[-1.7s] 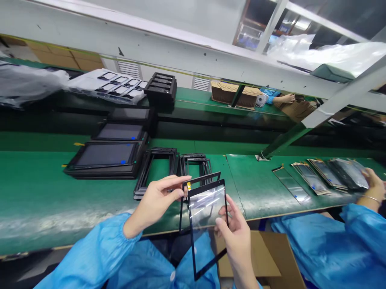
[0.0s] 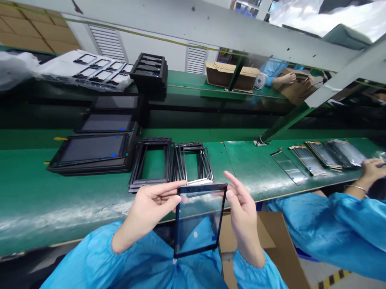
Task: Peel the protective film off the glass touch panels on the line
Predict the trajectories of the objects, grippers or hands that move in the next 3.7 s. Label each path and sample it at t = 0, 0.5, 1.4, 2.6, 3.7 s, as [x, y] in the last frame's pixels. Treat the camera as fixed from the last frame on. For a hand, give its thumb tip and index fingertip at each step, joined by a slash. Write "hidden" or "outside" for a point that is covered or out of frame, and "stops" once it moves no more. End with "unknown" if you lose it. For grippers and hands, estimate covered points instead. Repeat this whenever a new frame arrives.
black-bordered glass touch panel: [200, 219] [197, 221] [192, 213] [190, 223] [193, 212]
black rectangular bezel frame: [200, 219] [198, 221] [193, 212] [190, 223] [194, 212]
left hand: [184, 196]/[187, 182] [190, 207]/[197, 186] [176, 190]/[170, 181] [189, 193]/[187, 186] [178, 192]/[178, 173]
right hand: [227, 191]/[225, 176] [209, 196]/[205, 192] [237, 197]/[227, 193] [227, 190]/[214, 203] [227, 198]/[224, 195]

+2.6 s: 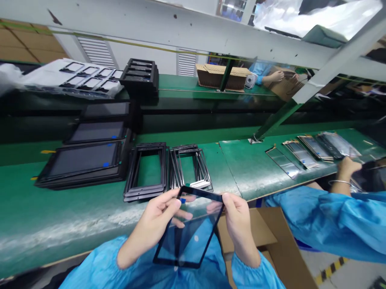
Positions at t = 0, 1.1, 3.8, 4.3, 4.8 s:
black-bordered glass touch panel: [188, 227] [191, 216] [81, 167] hidden hidden
black rectangular bezel frame: [188, 227] [191, 216] [81, 167] hidden hidden
left hand: [184, 198]/[183, 190] [173, 198]/[172, 177] unknown
right hand: [222, 191]/[210, 205] [223, 199]/[220, 196] unknown

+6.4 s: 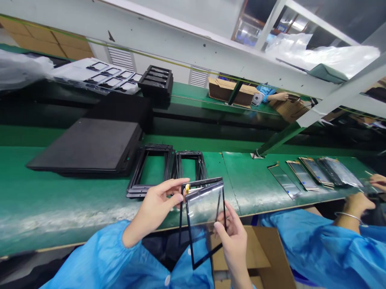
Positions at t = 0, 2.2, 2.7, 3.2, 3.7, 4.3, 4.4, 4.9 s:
black-bordered glass touch panel: [206, 224] [205, 217] [201, 235] [198, 235] [198, 221] [198, 221] [198, 226] [193, 229]
black rectangular bezel frame: [201, 212] [204, 217] [199, 236] [197, 236] [196, 222] [197, 222] [197, 227] [193, 230]
left hand: [186, 195]/[190, 181] [189, 197]/[189, 184] [184, 208]/[185, 195] [194, 221]/[206, 200] [183, 201]/[175, 191] [183, 201]/[185, 183] [190, 204]/[197, 194] [200, 209]/[208, 206]
right hand: [217, 220]/[224, 204] [220, 221]/[231, 202] [225, 204]/[220, 198] [208, 210]/[205, 202] [237, 206]/[227, 215] [232, 213]/[228, 207] [230, 214]/[226, 209] [221, 211]/[213, 200]

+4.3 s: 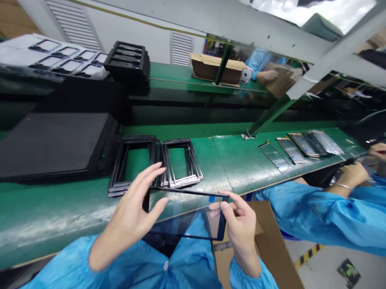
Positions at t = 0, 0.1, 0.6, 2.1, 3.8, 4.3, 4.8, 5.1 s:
black-bordered glass touch panel: [185, 214] [185, 219] [179, 224] [179, 213] [31, 145] stops
black rectangular bezel frame: [185, 214] [185, 219] [179, 224] [179, 213] [31, 145] stops
black-bordered glass touch panel: hidden hidden hidden hidden [250, 165] [238, 177] [242, 200] [203, 216]
black rectangular bezel frame: hidden hidden hidden [181, 164] [181, 164] [181, 164] [187, 182] [193, 204]
left hand: [168, 194]/[169, 174] [176, 197]/[183, 185] [186, 200]/[197, 195] [157, 190]/[158, 176] outside/[5, 121] [172, 143]/[169, 139] [177, 162]/[178, 149] [179, 184]/[183, 168]
right hand: [222, 199]/[218, 193] [220, 200]/[216, 195] [209, 200]/[201, 189] [216, 198]/[213, 191] [220, 186]/[216, 184] [234, 189]/[240, 180] [248, 205]/[259, 190] [211, 212]/[221, 190]

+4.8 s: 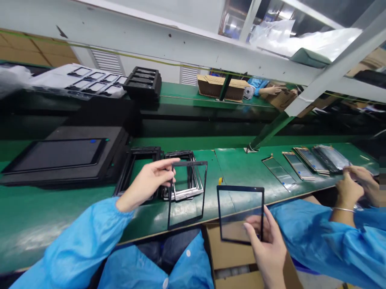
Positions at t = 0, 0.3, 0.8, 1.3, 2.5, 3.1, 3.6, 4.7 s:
black-bordered glass touch panel: [241, 215] [199, 229] [196, 224] [191, 224] [190, 225] [188, 235] [190, 238] [179, 225]
black rectangular bezel frame: [187, 193] [192, 217] [192, 222] [195, 222] [195, 224] [189, 235] [190, 238] [181, 226]
left hand: [177, 174]/[179, 161] [178, 195]/[182, 180] [177, 201]/[181, 184] [176, 197]/[179, 180] [176, 197]/[177, 180] [173, 208]/[175, 194] [180, 220]/[188, 197] [166, 203]/[166, 178]
right hand: [248, 222]/[260, 206] [209, 227]/[220, 203] [207, 223]/[218, 201] [205, 223]/[217, 201] [203, 224]/[215, 202] [218, 201]/[215, 190] [201, 208]/[200, 203] [217, 214]/[214, 209]

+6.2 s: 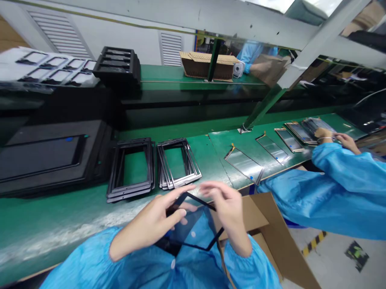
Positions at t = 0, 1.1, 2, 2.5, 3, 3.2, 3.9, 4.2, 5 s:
black-bordered glass touch panel: [192, 222] [147, 210] [35, 137] [48, 124] stops
black rectangular bezel frame: [192, 222] [147, 210] [35, 137] [48, 124] stops
black-bordered glass touch panel: [244, 165] [244, 165] [244, 165] [239, 178] [235, 199] [204, 221] [175, 223] [171, 224] [163, 219]
black rectangular bezel frame: [131, 167] [131, 167] [131, 167] [129, 171] [121, 168] [146, 196] [182, 212] [185, 211] [188, 208]
left hand: [187, 211]/[194, 190] [150, 178]/[151, 150] [13, 137]/outside [117, 148]/[112, 144] [110, 141]/[113, 130] [130, 171]/[132, 152] [163, 194]/[166, 178] [165, 194]/[166, 177] [166, 192]/[166, 175]
right hand: [211, 187]/[204, 188] [214, 191]/[209, 173] [241, 178]/[240, 173] [233, 188]/[236, 179] [244, 194]/[250, 183] [222, 200]/[228, 183] [204, 208]/[210, 188] stops

